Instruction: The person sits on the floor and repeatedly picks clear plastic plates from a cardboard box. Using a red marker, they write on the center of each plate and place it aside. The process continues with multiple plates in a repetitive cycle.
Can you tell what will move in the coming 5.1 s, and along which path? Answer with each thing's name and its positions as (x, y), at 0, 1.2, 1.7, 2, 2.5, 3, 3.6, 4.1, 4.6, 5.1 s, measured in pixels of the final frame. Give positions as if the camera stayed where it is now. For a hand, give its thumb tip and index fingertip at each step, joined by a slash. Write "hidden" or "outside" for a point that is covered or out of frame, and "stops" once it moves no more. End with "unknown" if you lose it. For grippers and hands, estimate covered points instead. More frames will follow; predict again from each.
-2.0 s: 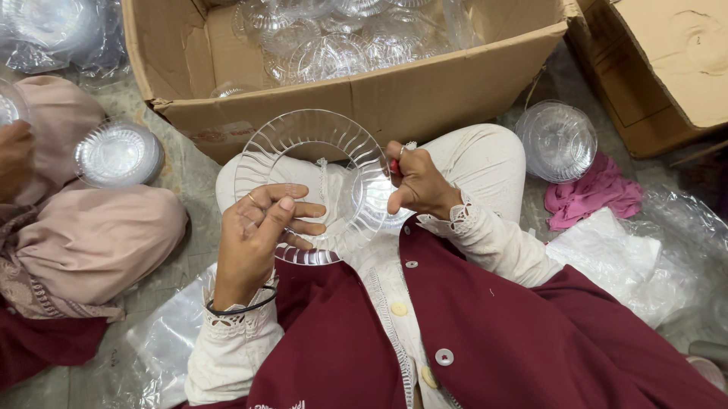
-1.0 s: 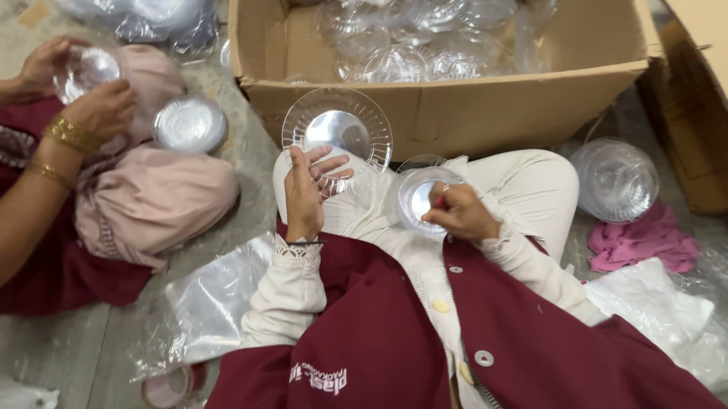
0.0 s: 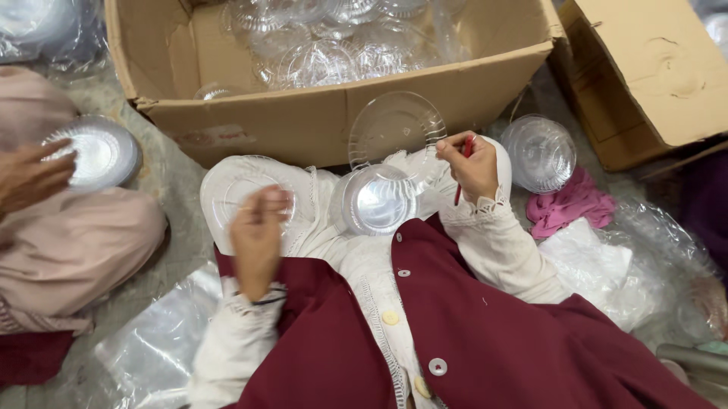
red pen-like tool: (466, 152) (444, 172) (464, 165) (453, 166) (447, 177) (444, 172) (430, 163) (392, 178) (393, 183) (389, 187)
clear plastic plate: (397, 137) (369, 122) (384, 120) (369, 136) (363, 153) (327, 182) (305, 185) (297, 182) (313, 186) (306, 175)
left hand: (273, 194)/(281, 188) (337, 174)/(342, 163) (304, 174)/(330, 179) (309, 168)/(323, 165) (295, 163)/(311, 165) (297, 205)/(307, 201) (276, 203)/(288, 203) (265, 204)/(279, 201) (277, 207)/(292, 205) (273, 205)/(284, 201)
right hand: (441, 146)/(444, 147) (412, 166)/(408, 165) (435, 159)/(431, 160) (428, 159)/(419, 160) (425, 169)/(417, 171) (421, 169)/(416, 171) (415, 167)/(407, 163) (389, 192)/(379, 172) (384, 229)/(392, 187) (376, 223)/(389, 188)

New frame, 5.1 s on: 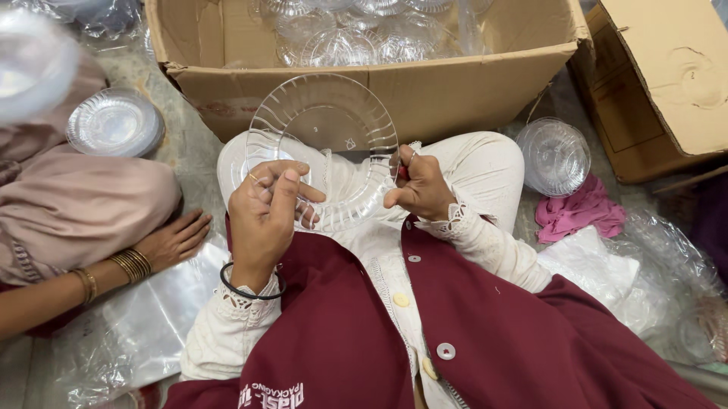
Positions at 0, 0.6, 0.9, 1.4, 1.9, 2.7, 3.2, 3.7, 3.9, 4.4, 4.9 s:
red pen-like tool: (403, 172) (400, 169) (395, 170) (382, 174) (351, 168) (312, 160) (306, 178) (292, 179) (287, 184) stops
clear plastic plate: (260, 172) (260, 172) (260, 172) (260, 172) (260, 172) (260, 179) (212, 204) (203, 185) (208, 176) stops
clear plastic plate: (323, 150) (320, 144) (318, 142) (307, 134) (306, 134) (253, 175) (207, 201) (201, 184) (207, 175) stops
left hand: (290, 174)/(300, 172) (294, 169)/(305, 168) (297, 171)/(305, 165) (293, 169)/(301, 161) (292, 164)/(299, 156) (238, 185)/(236, 181) (206, 213)/(215, 209) (201, 193)/(192, 192) (231, 199)/(225, 218) (212, 178)/(207, 182) (145, 144)/(152, 141)
right hand: (387, 205)/(401, 174) (379, 202)/(397, 168) (378, 196)/(389, 164) (358, 192)/(381, 168) (357, 204)/(371, 191) (294, 170)/(292, 147) (291, 191)/(292, 182) (277, 190)/(273, 185) (273, 195)/(270, 190) stops

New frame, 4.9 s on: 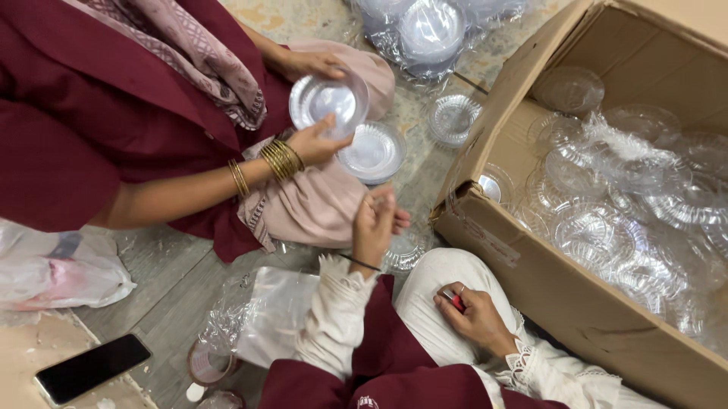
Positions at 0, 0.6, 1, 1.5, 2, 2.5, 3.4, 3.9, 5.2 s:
red pen-like tool: (456, 301) (502, 299) (530, 317) (596, 326) (562, 373) (587, 380) (606, 364) outside outside
clear plastic plate: (405, 244) (405, 244) (405, 244) (405, 244) (405, 244) (398, 241) (346, 274) (463, 306) (544, 375)
clear plastic plate: (405, 243) (405, 243) (405, 243) (405, 243) (405, 243) (398, 240) (347, 272) (472, 295) (544, 373)
stack of clear plastic plates: (329, 102) (329, 102) (357, 177) (524, 330) (498, 372) (535, 378) (555, 345) outside outside
left hand: (390, 198)/(391, 192) (370, 213)/(369, 202) (360, 171)/(358, 166) (480, 315)/(483, 311) (473, 332)/(475, 306) (389, 239)/(376, 229) (324, 247)/(318, 244) (450, 262)/(436, 265) (548, 353)/(546, 335)
right hand: (439, 303)/(440, 297) (482, 292)/(481, 291) (508, 306)/(509, 305) (567, 321)/(573, 305) (531, 366)/(551, 352) (553, 368)/(556, 349) (578, 348)/(583, 329) outside outside

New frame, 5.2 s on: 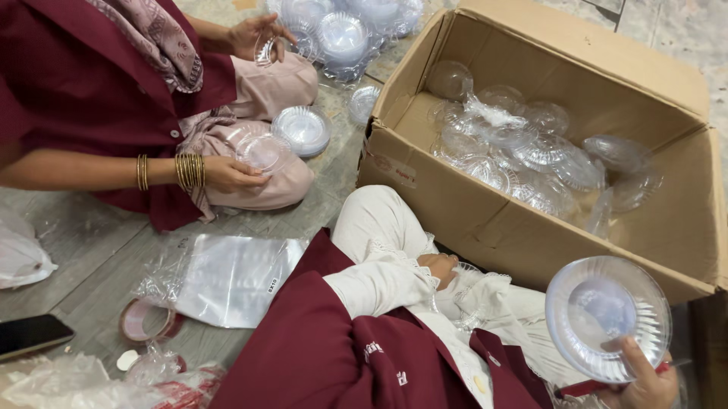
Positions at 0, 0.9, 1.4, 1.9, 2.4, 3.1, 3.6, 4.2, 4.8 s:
red pen-like tool: (648, 371) (515, 300) (520, 308) (592, 339) (600, 347) (599, 351) (492, 286) (583, 339) (500, 295)
stack of clear plastic plates: (607, 318) (438, 287) (438, 293) (418, 280) (362, 209) (360, 199) (427, 283) (371, 219) (430, 285)
clear plastic plate: hidden hidden (453, 293) (540, 267) (544, 269) (549, 271) (433, 265) (458, 294) hidden
clear plastic plate: hidden hidden hidden hidden hidden hidden hidden (536, 275) (451, 268)
left hand: (461, 274)/(459, 261) (426, 267)/(441, 236) (433, 277)/(442, 249) (407, 254)/(417, 231) (338, 181)/(342, 169) (332, 175)/(334, 159) (410, 240)/(419, 228) (353, 199)/(350, 181) (420, 258)/(423, 233)
right hand: (629, 341)/(629, 337) (482, 290)/(494, 284) (496, 295)/(501, 296) (580, 306)/(586, 309) (589, 313)/(595, 322) (590, 319)/(597, 329) (472, 274)/(476, 273) (574, 311)/(573, 318) (482, 279)/(483, 283)

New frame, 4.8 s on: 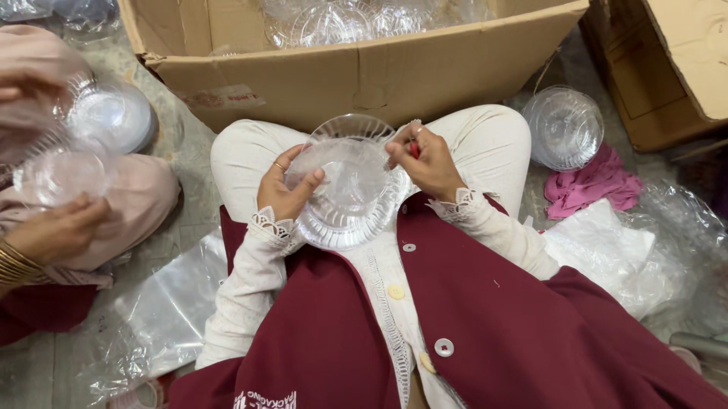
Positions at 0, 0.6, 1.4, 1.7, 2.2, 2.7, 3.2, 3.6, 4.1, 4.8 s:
red pen-like tool: (413, 149) (512, 126) (428, 142) (480, 128) (492, 134) (431, 147) (450, 133) (419, 141) (406, 151) (401, 144)
stack of clear plastic plates: (341, 194) (268, 166) (341, 197) (306, 176) (259, 174) stops
clear plastic plate: (355, 159) (381, 174) hidden hidden hidden hidden hidden hidden hidden hidden
clear plastic plate: hidden (441, 99) (360, 150) (378, 176) stops
clear plastic plate: hidden hidden hidden (405, 103) (419, 98) (353, 104) (326, 154) (338, 169) (334, 171) (324, 152)
left hand: (321, 171)/(308, 143) (235, 158)/(226, 147) (321, 171)/(315, 143) (278, 152)/(269, 130) (228, 162)/(213, 155) (332, 159)/(313, 125) (275, 154)/(283, 146) (287, 157)/(296, 150) (283, 153)/(293, 149) (272, 141)/(282, 136)
right hand: (389, 147)/(394, 149) (502, 100)/(502, 108) (407, 139)/(413, 140) (460, 107)/(468, 111) (473, 115)/(479, 117) (411, 141)/(416, 142) (450, 138)/(435, 131) (406, 197)/(411, 142) (404, 197)/(409, 158) (390, 179)/(406, 151)

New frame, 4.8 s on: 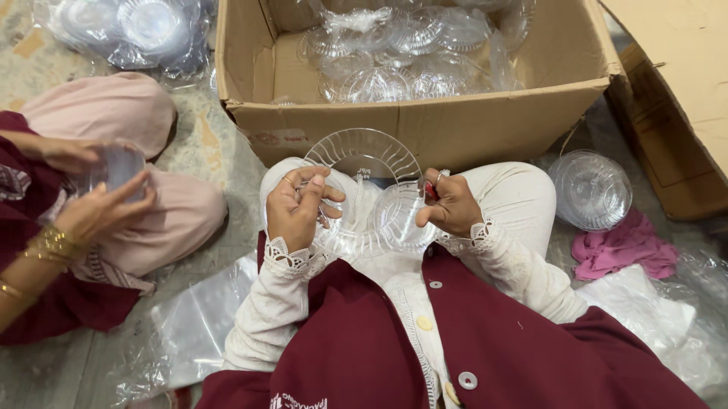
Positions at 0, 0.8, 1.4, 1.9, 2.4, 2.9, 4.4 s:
red pen-like tool: (430, 190) (421, 189) (419, 192) (428, 186) (424, 189) (435, 191) (447, 189)
clear plastic plate: (361, 191) (354, 181) (356, 164) (362, 161) (360, 160) (357, 160) (368, 185)
left hand: (317, 177)/(326, 174) (310, 173)/(317, 168) (314, 165)/(318, 156) (331, 181)/(338, 167) (331, 182)/(335, 164) (327, 182)/(331, 165) (328, 193)/(341, 181)
right hand: (418, 221)/(434, 197) (400, 225)/(426, 199) (402, 206)/(421, 194) (410, 206)/(431, 191) (397, 216)/(426, 195) (411, 229)/(430, 201) (428, 231)/(450, 195)

